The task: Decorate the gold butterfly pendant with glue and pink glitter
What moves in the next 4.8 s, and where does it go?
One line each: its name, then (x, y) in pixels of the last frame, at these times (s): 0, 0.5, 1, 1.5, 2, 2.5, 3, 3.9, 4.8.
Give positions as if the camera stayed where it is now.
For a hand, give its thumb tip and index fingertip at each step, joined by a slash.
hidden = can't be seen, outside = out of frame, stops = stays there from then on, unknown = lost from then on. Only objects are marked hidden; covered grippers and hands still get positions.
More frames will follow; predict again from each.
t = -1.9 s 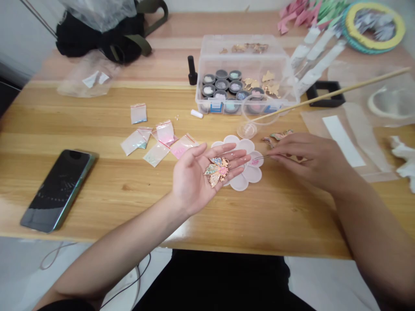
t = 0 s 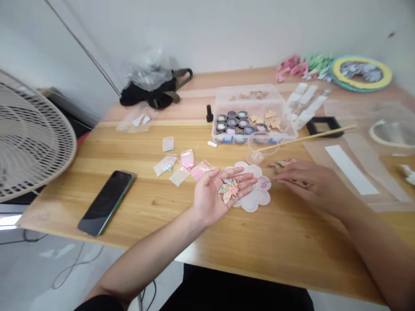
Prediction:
gold butterfly pendant: (229, 190) (231, 181) (229, 185) (235, 190) (236, 191) (236, 192) (236, 192) (238, 193) (239, 193)
dark curved tweezers: (285, 181) (296, 176) (284, 182) (269, 187) (265, 189) stops
left hand: (221, 168)/(242, 170) (224, 157)/(247, 157) (221, 161)/(243, 161) (225, 165)/(252, 168) (227, 166)/(254, 169) (226, 168)/(254, 170) (226, 168)/(254, 170) (228, 167)/(257, 167) (228, 167)/(258, 166)
right hand: (280, 177)/(273, 182) (287, 174)/(278, 177) (277, 177)/(267, 183) (270, 186)/(262, 191) (266, 189)/(261, 191) (265, 189)/(260, 191) (267, 191)/(260, 192) (265, 189)/(257, 194) (267, 189)/(257, 195)

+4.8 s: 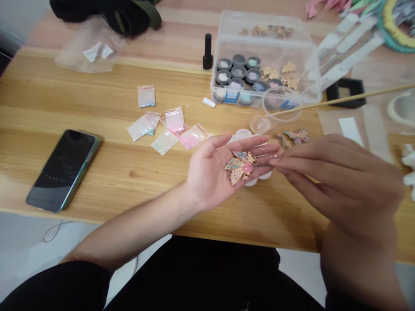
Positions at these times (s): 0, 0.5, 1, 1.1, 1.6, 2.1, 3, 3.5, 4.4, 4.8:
gold butterfly pendant: (241, 167) (241, 167) (241, 167) (241, 167) (241, 166) (242, 167) (241, 169) (241, 169) (233, 166) (232, 163)
dark curved tweezers: (274, 166) (274, 167) (275, 166) (274, 166) (275, 167) (276, 169) (273, 171) (272, 171) (362, 120) (324, 125)
left hand: (233, 134)/(267, 136) (232, 133)/(269, 137) (232, 132)/(270, 136) (233, 133)/(271, 136) (232, 134)/(270, 135) (234, 133)/(272, 137) (236, 133)/(276, 136) (235, 134)/(275, 137) (229, 133)/(262, 143) (233, 131)/(256, 136)
right hand: (278, 165)/(270, 171) (279, 165)/(270, 171) (278, 165)/(273, 167) (278, 165)/(274, 168) (278, 166)/(274, 168) (276, 168)/(275, 169) (279, 170)/(273, 174) (276, 172)/(270, 174) (351, 125)/(360, 105) (343, 118)/(309, 124)

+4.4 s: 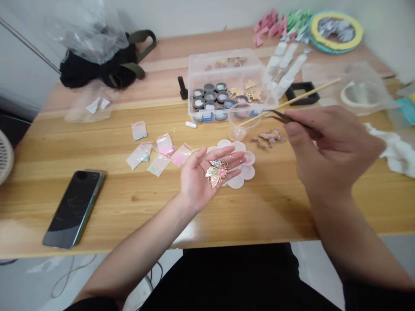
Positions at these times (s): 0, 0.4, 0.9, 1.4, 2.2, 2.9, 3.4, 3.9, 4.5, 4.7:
gold butterfly pendant: (217, 173) (217, 170) (216, 168) (218, 171) (223, 166) (221, 159) (230, 171) (238, 172) (247, 164) (250, 162)
dark curved tweezers: (289, 120) (273, 127) (261, 134) (237, 168) (236, 174) (272, 134) (258, 155) (265, 148) (280, 136) (284, 135)
left hand: (208, 146)/(234, 149) (210, 144)/(232, 144) (209, 145)/(225, 141) (211, 146)/(228, 140) (212, 150)/(233, 145) (209, 145)/(229, 140) (218, 149)/(238, 150) (221, 148)/(242, 150) (233, 148)/(245, 170) (249, 163)/(251, 175)
right hand: (287, 124)/(280, 111) (281, 120)/(264, 128) (259, 133)/(252, 136) (230, 176)/(222, 159) (231, 175)/(221, 152) (257, 135)/(258, 141) (241, 162)/(255, 169) (246, 164)/(258, 168) (254, 154)/(274, 159) (255, 152)/(281, 157)

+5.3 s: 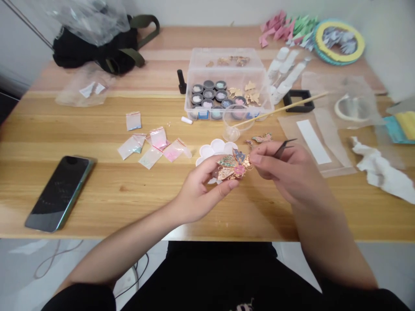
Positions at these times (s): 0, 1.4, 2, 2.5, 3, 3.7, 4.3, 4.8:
gold butterfly pendant: (234, 166) (218, 157) (219, 158) (218, 158) (219, 159) (221, 160) (228, 166) (228, 166)
dark curved tweezers: (281, 149) (253, 159) (251, 159) (250, 159) (249, 159) (261, 156) (252, 167) (250, 168)
left hand: (240, 184)/(236, 165) (229, 167)/(219, 147) (229, 168)/(220, 148) (229, 168)/(220, 148) (229, 168)/(220, 148) (232, 172)/(224, 150) (235, 179)/(232, 154) (237, 179)/(234, 156)
right hand: (248, 157)/(251, 165) (249, 158)/(246, 160) (248, 159)/(246, 160) (250, 158)/(246, 160) (249, 159)/(246, 160) (261, 157)/(261, 158) (252, 167)/(249, 168) (251, 168)/(246, 170)

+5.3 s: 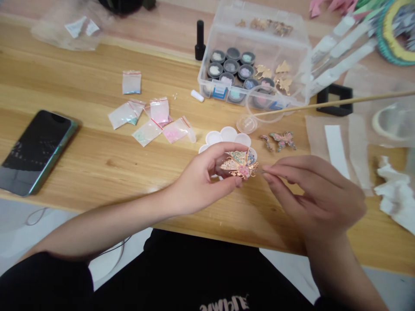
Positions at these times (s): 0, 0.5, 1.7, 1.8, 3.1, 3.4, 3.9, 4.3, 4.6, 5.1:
dark curved tweezers: (265, 171) (267, 171) (266, 173) (266, 173) (265, 173) (264, 173) (265, 174) (267, 174) (282, 168) (288, 145)
right hand: (264, 171)/(263, 172) (267, 171)/(262, 173) (265, 172)/(263, 174) (266, 172)/(264, 175) (266, 173)/(266, 176) (266, 174)/(264, 177) (267, 173)/(266, 178) (268, 173)/(266, 178) (281, 168)/(284, 168) (281, 158)/(284, 136)

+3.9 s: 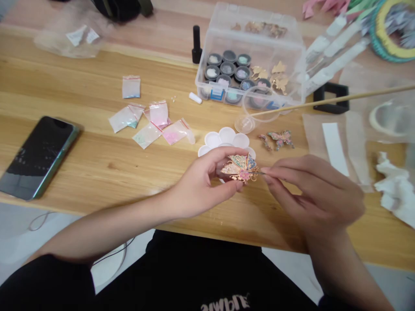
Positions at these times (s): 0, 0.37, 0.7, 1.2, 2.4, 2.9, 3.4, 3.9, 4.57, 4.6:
gold butterfly pendant: (240, 168) (240, 168) (239, 165) (240, 166) (241, 170) (245, 177) (276, 168) stops
dark curved tweezers: (263, 173) (265, 172) (279, 166) (285, 144) (268, 179) (270, 181) (295, 167) (309, 162) (331, 150) (331, 150)
left hand: (246, 186)/(252, 157) (246, 187)/(253, 156) (245, 182)/(246, 153) (247, 183)/(244, 153) (242, 186)/(249, 156) (239, 193)/(250, 156) (241, 188)/(244, 152) (233, 177)/(240, 159) (234, 174)/(233, 135) (234, 175)/(233, 134)
right hand: (265, 172)/(264, 176) (266, 171)/(264, 176) (279, 166)/(281, 165) (279, 156)/(281, 134) (251, 180)/(241, 158) (255, 187)/(245, 168) (284, 178)/(272, 160) (291, 170)/(284, 152) (314, 144)/(302, 151) (313, 146)/(301, 152)

